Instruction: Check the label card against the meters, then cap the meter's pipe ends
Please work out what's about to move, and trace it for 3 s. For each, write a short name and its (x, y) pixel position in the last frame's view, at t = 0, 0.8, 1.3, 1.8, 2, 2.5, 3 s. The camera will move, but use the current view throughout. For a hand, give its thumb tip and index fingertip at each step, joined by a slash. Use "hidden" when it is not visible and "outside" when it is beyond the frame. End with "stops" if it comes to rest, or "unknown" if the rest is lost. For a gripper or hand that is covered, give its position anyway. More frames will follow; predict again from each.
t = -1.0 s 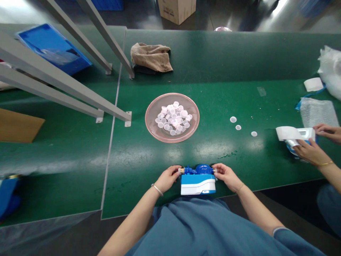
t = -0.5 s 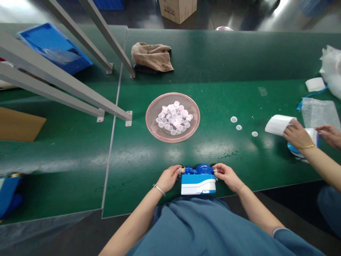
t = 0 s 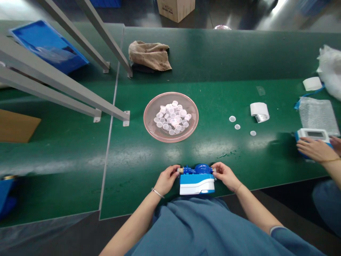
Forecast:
left hand: (177, 172)/(180, 167) (179, 172)/(179, 164) (177, 174)/(180, 168) (178, 171)/(181, 163) (179, 170)/(181, 164) (180, 158)/(185, 159) (174, 157)/(189, 158)
right hand: (212, 174)/(212, 168) (213, 167)/(211, 162) (213, 166)/(210, 166) (214, 165)/(212, 162) (213, 165)/(211, 162) (217, 154)/(206, 156) (218, 155)/(204, 159)

